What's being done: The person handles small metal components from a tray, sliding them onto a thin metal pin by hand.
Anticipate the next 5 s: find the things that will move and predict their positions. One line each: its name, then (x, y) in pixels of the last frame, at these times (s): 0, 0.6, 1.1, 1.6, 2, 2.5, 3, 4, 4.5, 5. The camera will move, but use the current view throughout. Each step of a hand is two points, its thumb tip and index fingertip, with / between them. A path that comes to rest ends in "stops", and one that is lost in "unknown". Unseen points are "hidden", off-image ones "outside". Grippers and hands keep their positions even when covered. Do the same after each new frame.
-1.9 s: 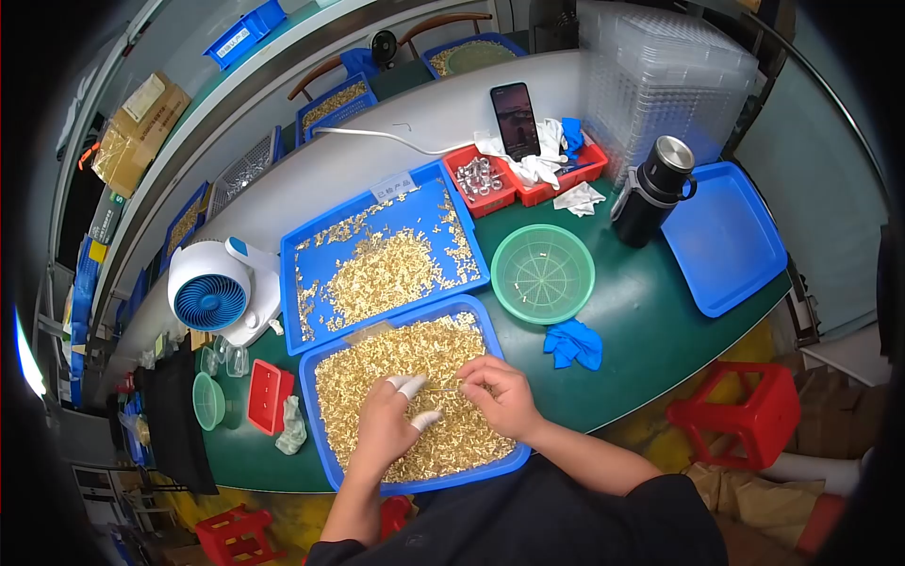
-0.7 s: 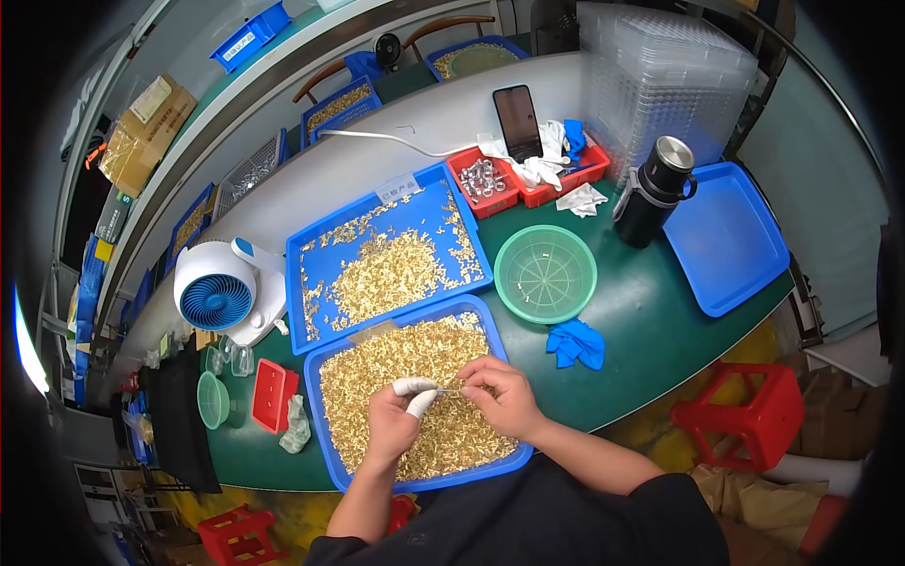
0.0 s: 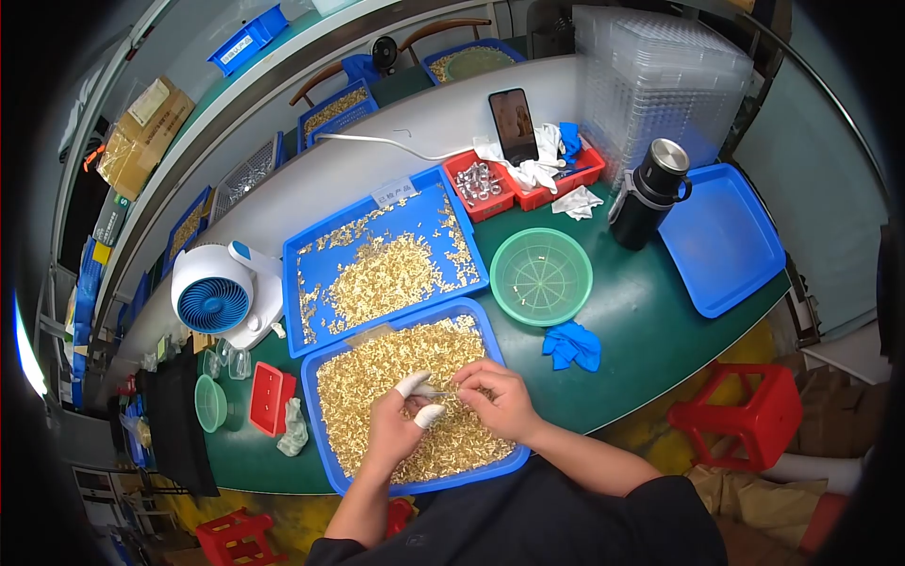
left hand: (443, 406)/(428, 378) (417, 395)/(422, 385) (431, 397)/(430, 390) (436, 402)/(433, 395) (438, 420)/(435, 409) (423, 393)/(421, 383) (428, 399)/(426, 389) (433, 411)/(427, 398) (438, 414)/(432, 408) (431, 399)/(427, 389)

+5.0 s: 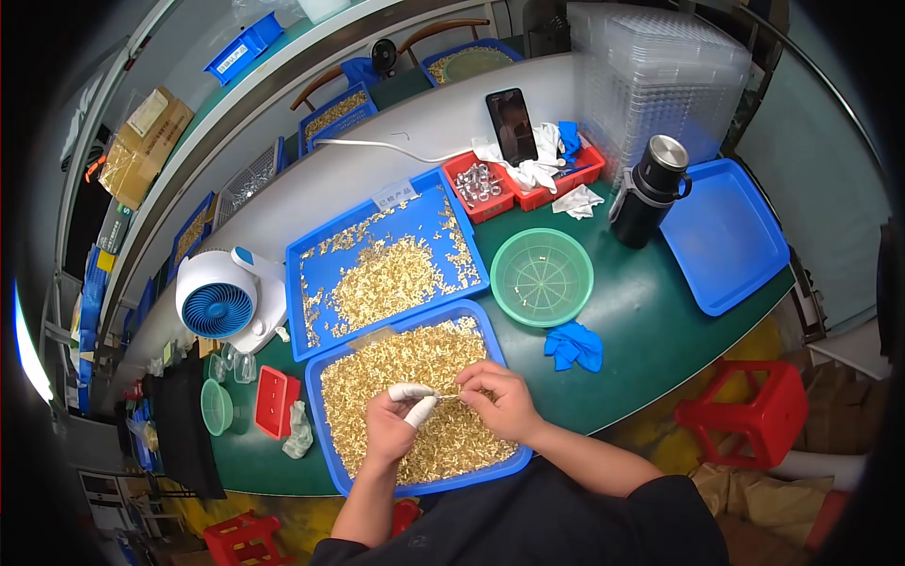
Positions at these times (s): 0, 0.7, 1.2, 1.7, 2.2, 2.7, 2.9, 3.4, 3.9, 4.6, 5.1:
handful of small brass components: (436, 396) (443, 395) (444, 392) (377, 334) hidden hidden hidden hidden hidden hidden hidden
left hand: (432, 401)/(428, 391) (439, 402)/(437, 394) (442, 402)/(438, 395) (388, 346)/(374, 320) (450, 405)/(450, 397) (347, 305)/(336, 292) (271, 407)/(340, 416) (199, 539)/outside (209, 519)/(324, 563) (423, 429)/(421, 414) (417, 402)/(413, 391)

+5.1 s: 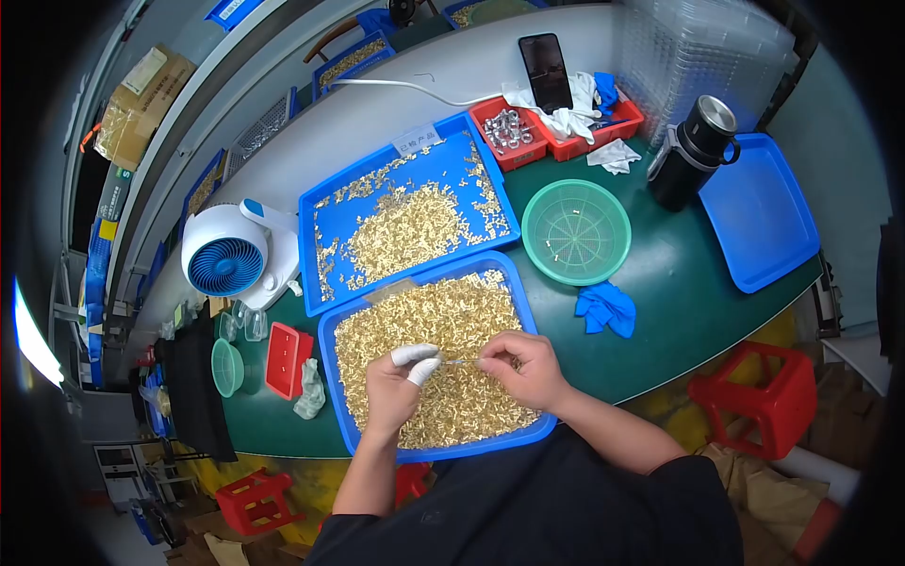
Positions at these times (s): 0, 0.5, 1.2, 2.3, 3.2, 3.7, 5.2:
handful of small brass components: (440, 358) (455, 360) (456, 358) (459, 359) (458, 361) (449, 357) (458, 361)
left hand: (439, 362)/(434, 351) (450, 367)/(444, 353) (449, 362)/(445, 352) (449, 356)/(446, 349) (479, 364)/(472, 350) (443, 355)/(443, 349) (455, 365)/(451, 361)

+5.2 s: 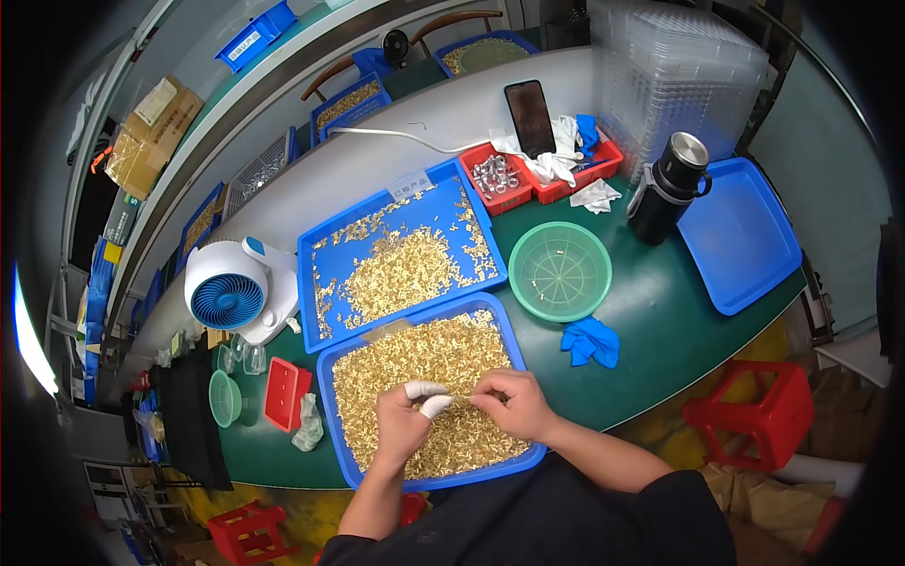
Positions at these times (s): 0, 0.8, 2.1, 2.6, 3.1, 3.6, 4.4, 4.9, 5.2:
handful of small brass components: (451, 395) hidden hidden hidden (439, 390) (456, 396) (461, 398) (394, 320) hidden
left hand: (449, 399)/(445, 395) (439, 406)/(433, 401) (443, 414)/(436, 391) (445, 416)/(439, 406) (434, 397)/(431, 386) (453, 399)/(449, 391) (457, 402)/(452, 395) (397, 326)/(380, 310) (469, 401)/(467, 378)

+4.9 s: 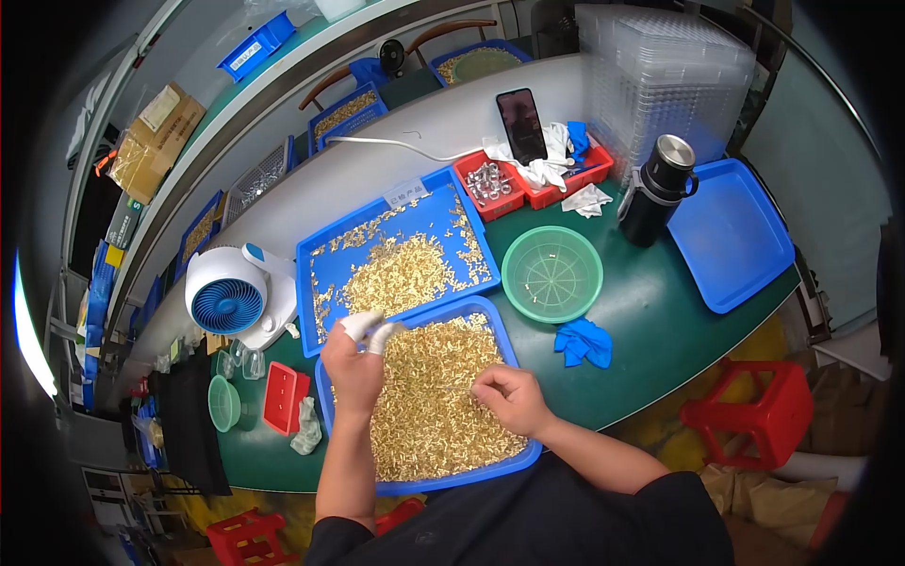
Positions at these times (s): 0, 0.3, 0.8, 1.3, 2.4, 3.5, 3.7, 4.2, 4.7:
handful of small brass components: hidden hidden hidden hidden (432, 389) (446, 389) (456, 393) (444, 390) (433, 388)
left hand: (393, 327)/(377, 312) (463, 401)/(461, 378) (456, 397)/(454, 389) (381, 328)/(364, 299) (428, 394)/(424, 387) (438, 389)/(438, 388) (452, 397)/(449, 392) (437, 424)/(431, 413) (430, 395)/(425, 389)

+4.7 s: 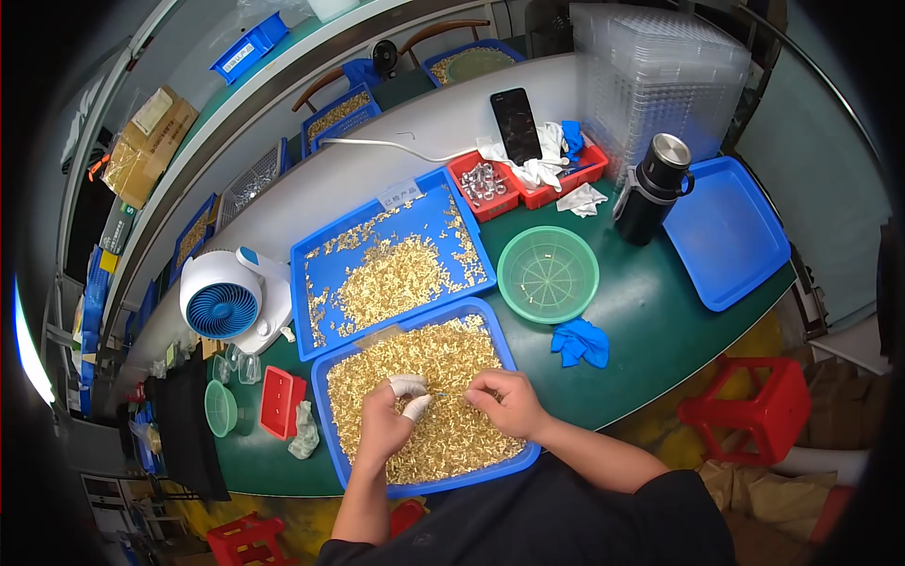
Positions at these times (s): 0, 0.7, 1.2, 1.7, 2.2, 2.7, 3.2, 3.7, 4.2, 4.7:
left hand: (427, 398)/(423, 391) (436, 401)/(436, 391) (462, 413)/(447, 384) (435, 401)/(435, 395) (433, 400)/(435, 391) (437, 395)/(437, 389) (436, 393)/(441, 405) (455, 411)/(446, 380) (439, 404)/(435, 397) (436, 398)/(432, 389)

